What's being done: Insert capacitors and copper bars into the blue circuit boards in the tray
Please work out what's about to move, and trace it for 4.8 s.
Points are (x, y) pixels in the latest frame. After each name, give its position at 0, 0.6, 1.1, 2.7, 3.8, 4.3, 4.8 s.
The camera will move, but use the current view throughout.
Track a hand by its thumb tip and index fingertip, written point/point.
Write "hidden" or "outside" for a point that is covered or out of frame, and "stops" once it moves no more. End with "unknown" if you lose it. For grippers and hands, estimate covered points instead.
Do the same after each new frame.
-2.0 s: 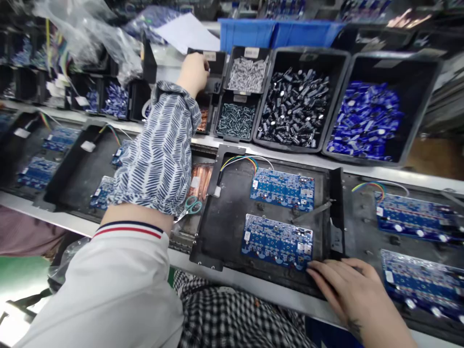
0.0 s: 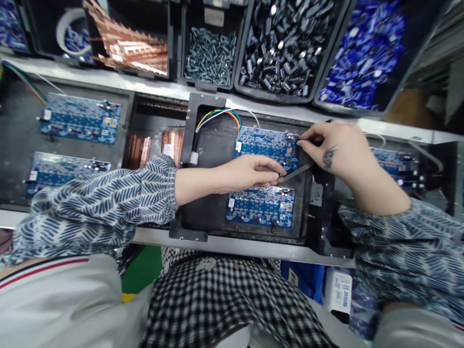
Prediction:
small dark capacitor: hidden hidden (283, 174) (289, 194) stops
left hand: (280, 178)/(285, 175) (281, 177)/(284, 173) (283, 179)/(283, 171) (298, 123)/(302, 125) unknown
right hand: (299, 143)/(299, 141) (298, 141)/(300, 140) (286, 175)/(284, 169) (293, 197)/(294, 200) (308, 139)/(309, 148) (301, 142)/(301, 151) (301, 141)/(301, 151)

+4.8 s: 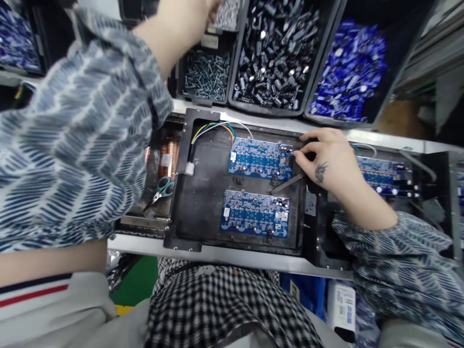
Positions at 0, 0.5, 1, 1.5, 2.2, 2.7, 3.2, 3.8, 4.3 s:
right hand: (294, 152)/(295, 161) (286, 172)/(282, 158) (305, 214)/(299, 217) (291, 210)/(291, 214) (288, 207)/(290, 214) (287, 196)/(283, 197) (301, 148)/(289, 151) (293, 149)/(290, 145) (298, 152)/(290, 146)

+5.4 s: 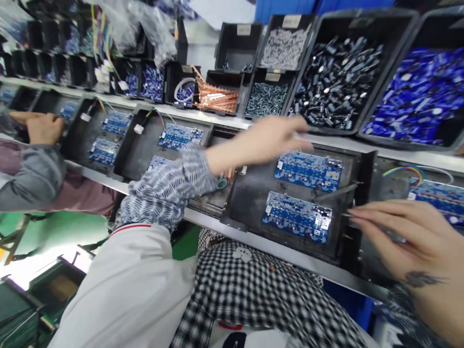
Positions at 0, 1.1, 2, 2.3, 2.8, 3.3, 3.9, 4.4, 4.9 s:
bunch of copper bars: hidden hidden (332, 146) (328, 118) (299, 117) (311, 130) (307, 127) (301, 134) (299, 133)
thin copper bar: hidden hidden (345, 164) (369, 152) (300, 165) (308, 166) stops
thin copper bar: hidden hidden hidden hidden hidden (317, 151) (329, 157) (300, 173) (306, 174)
right hand: (354, 217)/(354, 205) (336, 216)/(330, 220) (351, 172)/(352, 162) (338, 159)/(345, 153) (303, 165)/(294, 165) (335, 136)/(336, 134) (318, 158)/(313, 150) (302, 176)/(292, 177) (323, 175)/(323, 168)

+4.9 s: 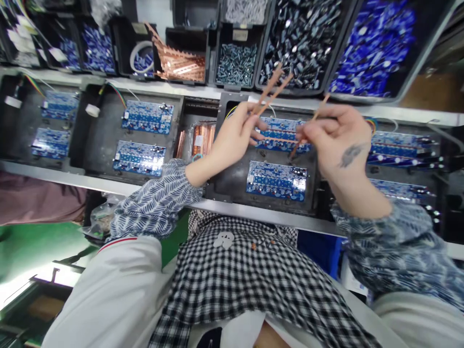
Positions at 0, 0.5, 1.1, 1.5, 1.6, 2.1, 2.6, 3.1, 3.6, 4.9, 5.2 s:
bunch of copper bars: (270, 92) (264, 111) (215, 72) hidden hidden hidden hidden hidden hidden hidden hidden
thin copper bar: (310, 126) (271, 177) (275, 177) stops
thin copper bar: hidden (274, 115) (280, 174) (269, 186) (268, 186) (275, 185) stops
handful of black capacitors: hidden hidden hidden hidden hidden hidden hidden hidden (312, 7) (283, 159) (284, 159)
left hand: (256, 119)/(266, 114) (248, 125)/(257, 125) (202, 90)/(213, 87) (189, 55)/(183, 25) (218, 52)/(223, 23) (290, 70)/(302, 32) (293, 50)/(306, 29) (296, 24)/(312, 7) (319, 12)/(321, 17) (293, 151)/(295, 152) (294, 153)/(295, 154)
right hand: (295, 131)/(294, 125) (276, 179)/(264, 177) (283, 173)/(277, 172) (275, 188)/(261, 187) (275, 191)/(261, 188) (288, 139)/(285, 143) (284, 139)/(282, 144) (285, 140)/(282, 146) (299, 165)/(296, 170) (303, 137)/(300, 140) (299, 153)/(295, 145)

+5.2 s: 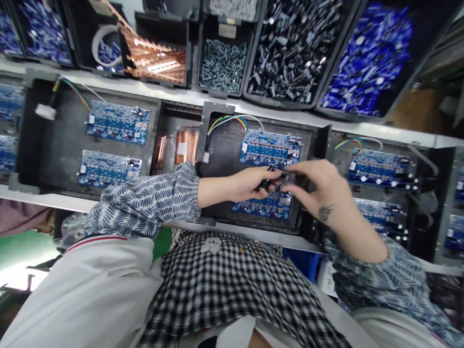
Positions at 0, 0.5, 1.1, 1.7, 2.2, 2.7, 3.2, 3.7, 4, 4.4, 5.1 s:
handful of black capacitors: (270, 181) (268, 186) (266, 186) (266, 188) (268, 185) (263, 195) (262, 240) (267, 241) (262, 244) (259, 243) (266, 237)
black cylindrical capacitor: (284, 178) (292, 161) (289, 163) stops
black cylindrical capacitor: hidden hidden (289, 170) (300, 158) (296, 161) (304, 166) (296, 165) stops
black cylindrical capacitor: hidden hidden hidden hidden hidden hidden hidden (288, 226) (286, 199) (285, 197) (282, 196)
left hand: (280, 175)/(281, 178) (282, 179)/(287, 188) (287, 176)/(284, 181) (278, 181)/(283, 182) (282, 177)/(286, 184) (276, 194)/(287, 196) (277, 219)/(275, 231) (285, 221)/(281, 232) (275, 235)/(284, 237) (271, 223)/(270, 237) (271, 223)/(270, 239)
right hand: (285, 178)/(281, 167) (291, 163)/(291, 163) (287, 171)/(288, 170) (300, 157)/(296, 159) (296, 162)/(292, 159) (300, 170)/(297, 169) (296, 169)/(298, 170) (277, 233)/(278, 227) (288, 206)/(283, 203) (286, 209)/(280, 202) (281, 218)/(272, 206)

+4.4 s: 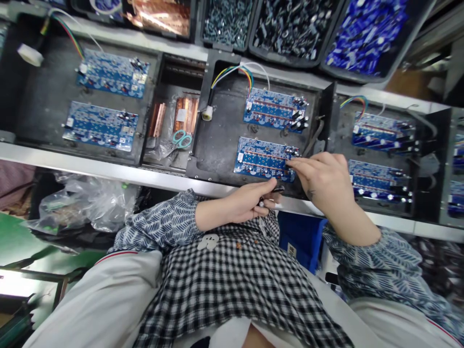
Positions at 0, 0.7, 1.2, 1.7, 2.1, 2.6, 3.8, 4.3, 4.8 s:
black cylindrical capacitor: hidden hidden (289, 196) (292, 175) (289, 175) hidden (288, 171) stops
black cylindrical capacitor: hidden hidden hidden hidden hidden (307, 165) (323, 182) (304, 176) (300, 175)
left hand: (278, 180)/(278, 192) (277, 181)/(277, 194) (286, 188)/(287, 197) (271, 201)/(283, 193) (288, 142)/(296, 145) (300, 160)/(303, 163) (370, 65)/(372, 36) (375, 55)/(375, 50) (374, 24)/(362, 49)
right hand: (293, 168)/(285, 165) (288, 175)/(278, 166) (290, 196)/(284, 190) (290, 176)/(292, 176) (286, 177)/(291, 181) (306, 170)/(301, 165) (325, 181)/(324, 179) (305, 179)/(304, 176) (301, 179)/(300, 177)

